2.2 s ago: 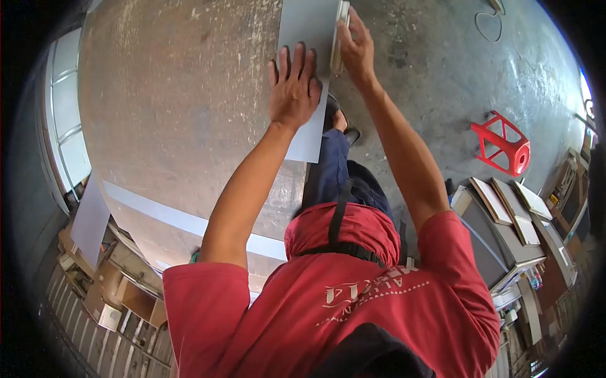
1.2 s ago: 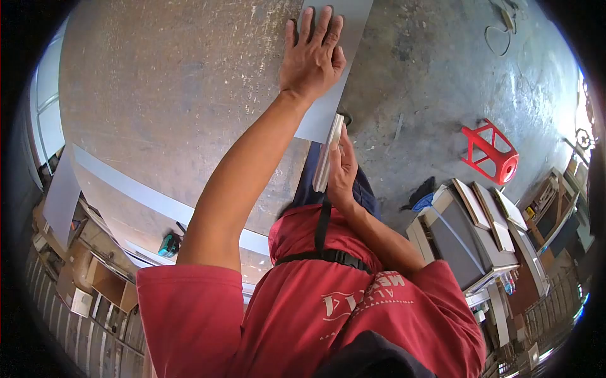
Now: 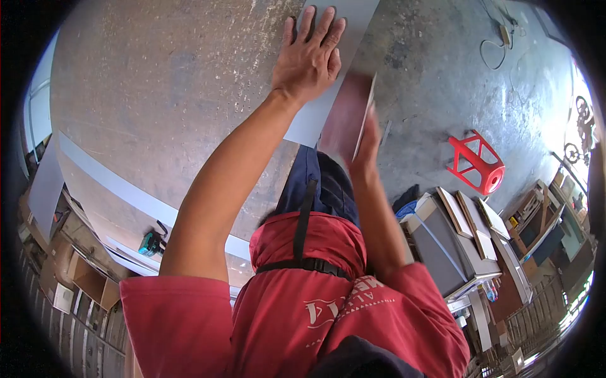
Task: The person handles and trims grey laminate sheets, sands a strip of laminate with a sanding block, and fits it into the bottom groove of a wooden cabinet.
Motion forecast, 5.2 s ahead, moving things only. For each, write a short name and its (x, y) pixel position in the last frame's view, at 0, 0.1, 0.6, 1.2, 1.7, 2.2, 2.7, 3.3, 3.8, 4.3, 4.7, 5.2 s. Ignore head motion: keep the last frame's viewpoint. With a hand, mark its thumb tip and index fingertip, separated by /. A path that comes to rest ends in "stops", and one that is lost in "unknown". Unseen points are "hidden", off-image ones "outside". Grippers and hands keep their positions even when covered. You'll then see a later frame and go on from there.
grey laminate strip: (328, 55) (330, 53) (336, 38) (342, 25) (346, 13) (350, 3) (348, 2) outside (355, 0) (353, 5) (350, 15) (333, 36)
sanding block with pale wooden back: (348, 118) (376, 62) (373, 34) (343, 101) outside outside outside (396, 1) outside (397, 9) (386, 63) (348, 119)
left hand: (335, 51)/(343, 21) (335, 51)/(343, 22) (336, 50)/(344, 19) (336, 47)/(344, 17) outside outside outside outside outside outside outside (334, 76)/(342, 48)
right hand: (375, 100)/(356, 88) (399, 55)/(375, 43) (380, 24)/(378, 12) (353, 84)/(365, 68) outside outside outside outside outside (414, 1)/outside (408, 52)/(394, 35) (367, 96)/(364, 74)

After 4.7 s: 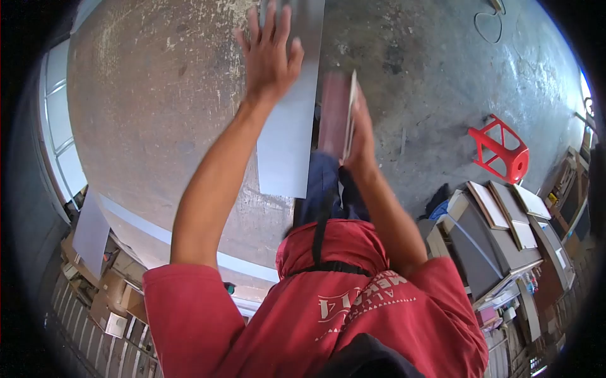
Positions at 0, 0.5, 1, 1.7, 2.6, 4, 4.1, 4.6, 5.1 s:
grey laminate strip: (289, 87) (286, 107) (282, 116) (283, 129) hidden (300, 95) (300, 94) stops
sanding block with pale wooden back: (339, 117) (319, 177) (310, 193) (318, 197) (314, 183) (356, 9) (355, 2) outside (344, 4)
left hand: (296, 46)/(290, 13) (299, 142)/(298, 115) (296, 145)/(297, 119) (295, 145)/(295, 121) unknown
right hand: (354, 102)/(345, 80) (329, 155)/(326, 131) (312, 173)/(319, 151) (332, 192)/(312, 183) (314, 188)/(320, 166) (373, 2)/outside outside outside (342, 2)/outside

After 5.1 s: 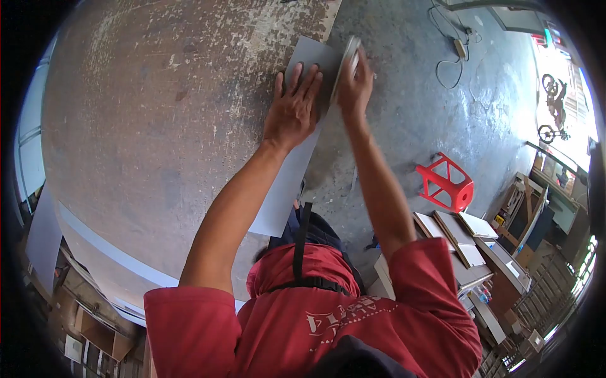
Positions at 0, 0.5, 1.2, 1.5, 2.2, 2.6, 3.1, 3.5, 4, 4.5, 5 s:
grey laminate strip: (294, 142) (293, 146) (301, 123) (186, 241) (103, 191) (328, 153) (443, 14) (452, 6) (457, 1) hidden hidden
sanding block with pale wooden back: (346, 70) (348, 68) (347, 227) (262, 209) (261, 243) (238, 167) (256, 154) hidden hidden hidden hidden
left hand: (313, 102)/(321, 75) (310, 101)/(318, 77) (279, 185)/(275, 159) (168, 270)/(159, 239) (180, 202)/(168, 181) (249, 177)/(227, 181) (233, 138)/(204, 167) outside unknown
right hand: (345, 69)/(357, 56) (342, 81)/(349, 65) (337, 236)/(343, 227) (270, 220)/(260, 208) (290, 226)/(256, 207) (380, 134)/(367, 118) (481, 74)/(480, 62) (459, 80)/(455, 75) (471, 25)/(467, 19) unknown

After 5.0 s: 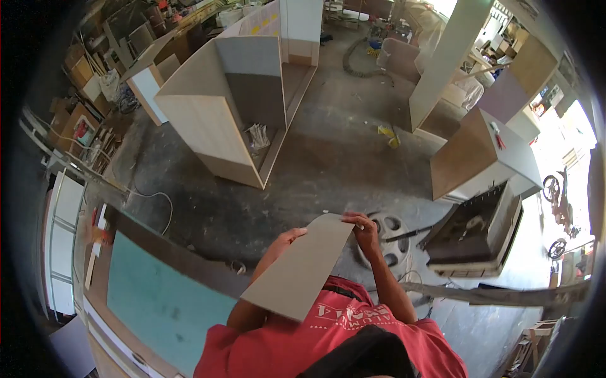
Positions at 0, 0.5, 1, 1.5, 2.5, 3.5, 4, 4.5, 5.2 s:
grey laminate strip: (308, 260) (335, 102) (338, 53) (381, 96) (340, 40) (307, 57) (305, 60) stops
left hand: (296, 229)/(313, 232) (324, 99)/(325, 98) (324, 48)/(325, 49) (302, 48)/(302, 50) (326, 44)/(326, 46) (308, 67)/(308, 68) (310, 72)/(307, 71) stops
right hand: (350, 227)/(347, 214) (375, 120)/(362, 126) (375, 68)/(375, 67) (385, 101)/(388, 104) (351, 38)/(350, 39) (319, 56)/(318, 56) (316, 60)/(317, 60) (319, 62)/(321, 62) (317, 63)/(319, 64)

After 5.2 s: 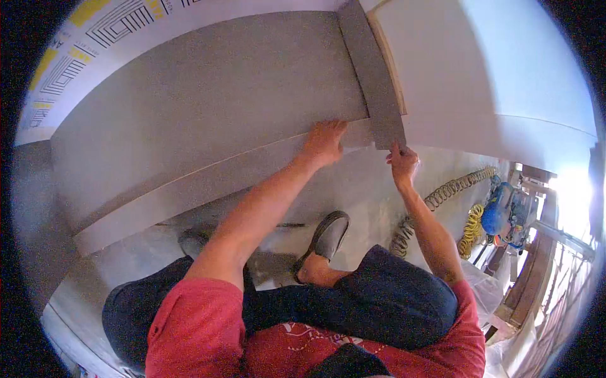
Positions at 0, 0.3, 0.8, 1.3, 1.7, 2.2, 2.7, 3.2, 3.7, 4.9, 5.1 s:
grey laminate strip: (375, 72) (378, 73) (379, 74) (380, 77) (378, 76) (377, 74) (377, 74) (382, 82) (379, 73) (385, 84) (386, 88)
left hand: (338, 149)/(346, 124) (378, 107)/(365, 77) (398, 85)/(375, 56) (400, 89)/(372, 57) (401, 88)/(372, 58) (400, 89)/(372, 59) (398, 89)/(371, 62) (354, 121)/(357, 109) (350, 134)/(356, 122) (391, 65)/(374, 50) (397, 74)/(377, 58)

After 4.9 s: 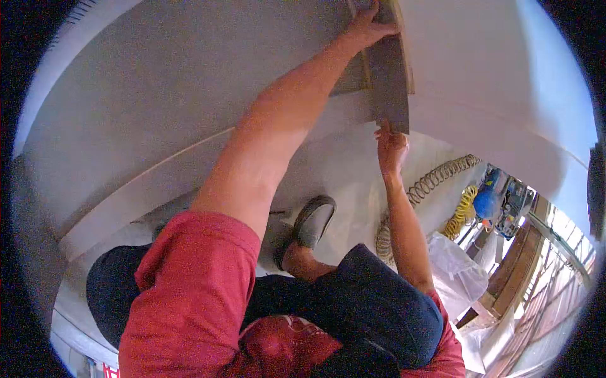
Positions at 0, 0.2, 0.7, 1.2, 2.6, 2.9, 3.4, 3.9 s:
grey laminate strip: (385, 49) (386, 54) (386, 51) (385, 52) (381, 38) stops
left hand: (397, 26)/(374, 6) (403, 38)/(377, 17) (412, 67)/(380, 27) (412, 72)/(379, 26) stops
right hand: (384, 122)/(380, 135) (384, 121)/(380, 134) (382, 121)/(379, 131) (399, 127)/(395, 131) (399, 118)/(407, 119) stops

